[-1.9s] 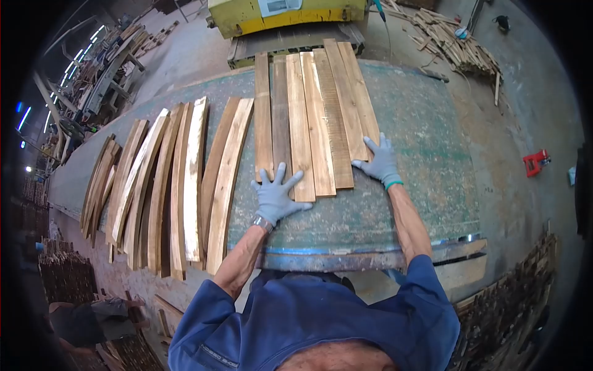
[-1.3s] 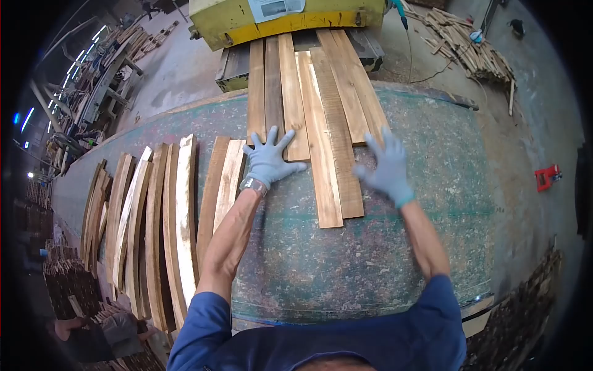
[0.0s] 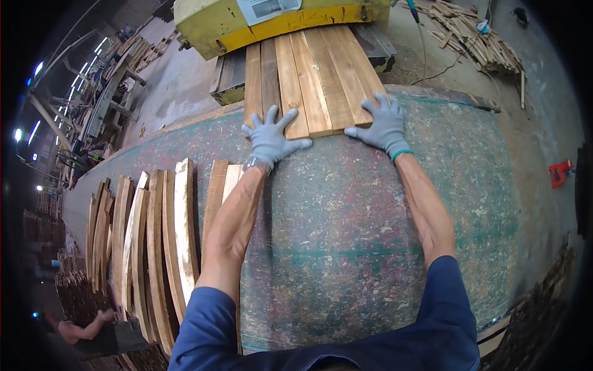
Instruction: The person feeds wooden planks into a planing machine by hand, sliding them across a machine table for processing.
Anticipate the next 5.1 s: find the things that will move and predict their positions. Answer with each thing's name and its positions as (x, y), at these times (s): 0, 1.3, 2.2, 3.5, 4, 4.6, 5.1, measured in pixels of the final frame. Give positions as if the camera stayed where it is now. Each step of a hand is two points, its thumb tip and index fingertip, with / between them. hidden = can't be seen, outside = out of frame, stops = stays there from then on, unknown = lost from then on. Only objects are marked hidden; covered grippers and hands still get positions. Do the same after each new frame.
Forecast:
bunch of wooden planks: (313, 76) (273, 59) (273, 59) hidden hidden hidden hidden
bunch of wooden planks: (185, 246) (185, 246) (303, 238) (318, 251) (297, 230) (284, 208) (275, 108)
left hand: (309, 147)/(293, 113) (143, 268)/(130, 262) (309, 276)/(255, 239) (217, 269)/(203, 255) (235, 242)/(224, 224) (280, 318)/(268, 284) (274, 201)/(255, 166)
right hand: (350, 134)/(366, 106) (288, 258)/(286, 234) (320, 292)/(352, 247) (410, 317)/(429, 296) (365, 280)/(374, 258) (313, 307)/(337, 273) (308, 177)/(328, 142)

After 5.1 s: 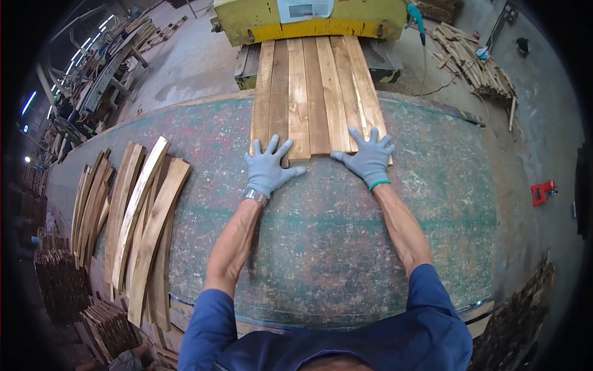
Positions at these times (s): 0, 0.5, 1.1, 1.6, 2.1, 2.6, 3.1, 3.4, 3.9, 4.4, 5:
bunch of wooden planks: (315, 95) (317, 93) (316, 87) (309, 68) (307, 64) (293, 53) (293, 53) (293, 53) (293, 53) (293, 53) hidden
bunch of wooden planks: (146, 230) (146, 230) (146, 230) (146, 230) (146, 230) (146, 230) (152, 221) (154, 227) (241, 222) (288, 222) (305, 229)
left hand: (304, 173)/(289, 141) (280, 174)/(267, 142) (298, 152)/(284, 124) (295, 105)/(280, 84) (294, 91)/(279, 69) (248, 98)/(242, 75) (127, 241)/(117, 242) (140, 241)/(127, 242) (214, 226)/(204, 227) (225, 248)/(225, 242) (312, 252)/(294, 219)
right hand: (336, 156)/(354, 130) (362, 157)/(373, 133) (337, 140)/(350, 116) (330, 97)/(343, 79) (328, 84)/(339, 66) (318, 108)/(315, 84) (310, 250)/(310, 231) (235, 278)/(230, 251) (235, 280)/(255, 240) (328, 269)/(353, 240) (387, 289)/(405, 256)

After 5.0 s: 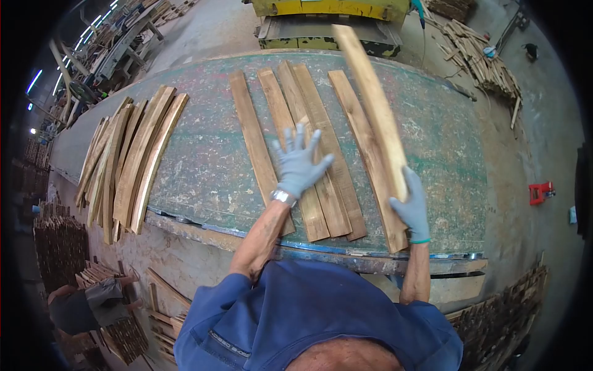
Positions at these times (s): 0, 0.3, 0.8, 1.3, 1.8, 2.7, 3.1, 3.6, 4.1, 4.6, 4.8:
bunch of wooden planks: (320, 153) (319, 153) (288, 149) (298, 134) (301, 69) (297, 36) (287, 33) (289, 30) (259, 24) stops
bunch of wooden planks: (148, 156) (148, 156) (148, 156) (148, 156) (148, 156) (148, 156) (148, 156) (148, 156) (154, 151) (196, 146) (212, 152)
left hand: (328, 159)/(315, 129) (312, 158)/(306, 139) (249, 169)/(238, 153) (276, 226)/(269, 186) (283, 134)/(281, 106) (292, 61)/(284, 45) (291, 55)/(284, 39) (188, 72)/(183, 62) (133, 141)/(125, 147) (174, 119)/(167, 123) (188, 106)/(182, 106)
right hand: (392, 200)/(405, 169) (403, 217)/(411, 199) (333, 199)/(339, 181) (306, 239)/(326, 201) (314, 143)/(327, 112) (312, 60)/(327, 43) (318, 52)/(327, 37) (317, 45)/(325, 30) (233, 93)/(236, 81) (166, 185)/(187, 153) (197, 177)/(219, 139)

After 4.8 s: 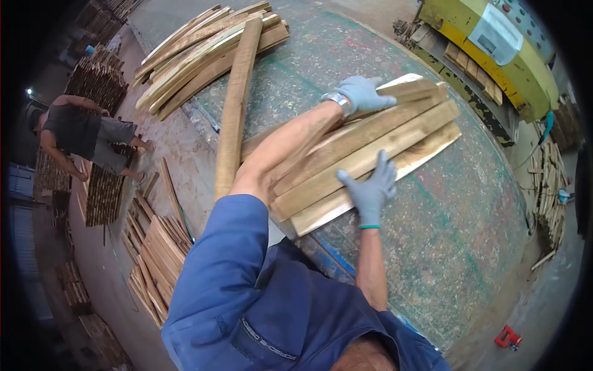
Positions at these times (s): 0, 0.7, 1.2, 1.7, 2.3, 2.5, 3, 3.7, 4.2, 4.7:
bunch of wooden planks: (357, 148) (363, 147) (372, 152) (376, 151) (376, 159) (388, 173) (396, 172) (401, 174) (389, 174) (385, 160)
brown plank with pale edge: hidden hidden (325, 85) (306, 89) stops
left hand: (389, 98)/(370, 83) (330, 104)/(326, 70) (327, 105)/(322, 81) (349, 134)/(349, 108) (341, 147)/(343, 112) (369, 171)/(359, 139) (351, 154)/(349, 124) (323, 142)/(334, 113) (308, 148)/(301, 121) (334, 153)/(329, 129)
right hand: (339, 174)/(386, 154) (362, 175)/(403, 160) (389, 212)/(418, 206) (326, 166)/(355, 145) (373, 207)/(392, 185) (388, 216)/(405, 193) (336, 209)/(352, 188) (368, 235)/(389, 209) (434, 242)/(457, 244) (396, 216)/(422, 215)

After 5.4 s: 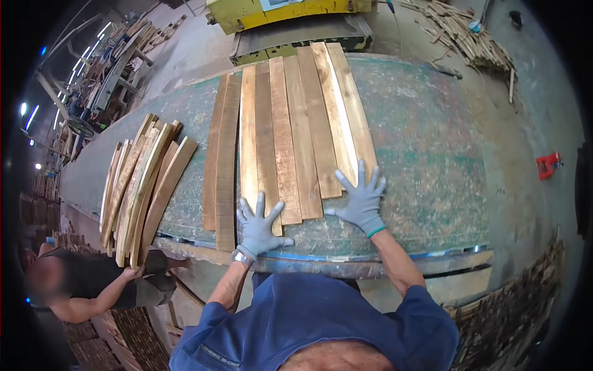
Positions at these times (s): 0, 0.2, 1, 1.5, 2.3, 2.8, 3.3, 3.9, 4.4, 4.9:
bunch of wooden planks: (304, 132) (300, 123) (291, 92) (281, 91) (280, 89) (281, 88) (284, 85) (280, 85) (241, 83) (241, 80)
brown wooden plank: (213, 151) (213, 151) (213, 151) (213, 151) (213, 151) (213, 151) (213, 151) (188, 154) stops
brown plank with pale edge: (227, 160) (227, 160) (227, 160) (227, 160) (227, 160) (227, 160) (227, 160) (190, 148) (180, 148) (180, 148)
left hand: (293, 245)/(281, 207) (291, 222)/(283, 188) (293, 164)/(288, 132) (312, 172)/(282, 142) (296, 136)/(289, 138) (288, 126)/(280, 122) (297, 120)/(294, 119) (198, 151)/(194, 137) (238, 148)/(227, 122) (232, 136)/(227, 111)
right hand: (326, 211)/(336, 172) (325, 197)/(331, 160) (321, 170)/(314, 142) (326, 168)/(332, 132) (318, 148)/(329, 140) (310, 145)/(325, 134) (337, 112)/(353, 98) (317, 103)/(340, 86) (277, 114)/(292, 86) (269, 123)/(277, 95)

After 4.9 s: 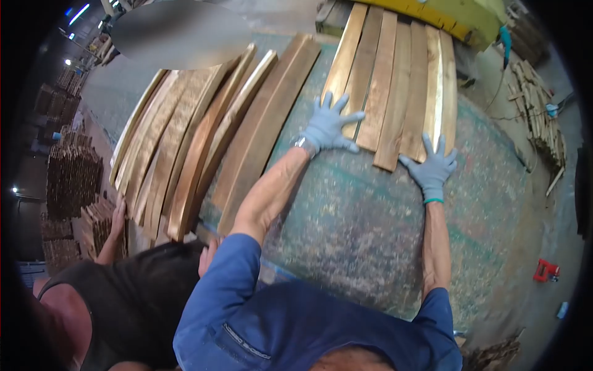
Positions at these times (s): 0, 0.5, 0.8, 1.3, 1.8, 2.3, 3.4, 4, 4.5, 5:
bunch of wooden planks: (397, 88) (382, 71) (385, 60) (399, 57) (392, 33) (384, 29) (386, 23) (380, 15) (366, 6) (366, 6)
brown plank with pale edge: (266, 132) (266, 132) (266, 132) (266, 132) (266, 132) (266, 132) (266, 132) (266, 132) (266, 132) (278, 146)
left hand: (356, 150)/(361, 114) (376, 166)/(371, 121) (381, 140)/(372, 102) (384, 129)/(375, 95) (386, 78)/(375, 52) (382, 59)/(373, 38) (377, 45)/(368, 50) (372, 42)/(366, 46) (304, 79)/(290, 57) (258, 203)/(246, 173)
right hand: (401, 158)/(425, 132) (406, 155)/(426, 128) (407, 150)/(427, 130) (408, 144)/(428, 121) (407, 79)/(423, 65) (404, 75)/(419, 55) (394, 40)/(402, 36) (388, 28)/(401, 24) (334, 205)/(346, 187) (329, 204)/(342, 188)

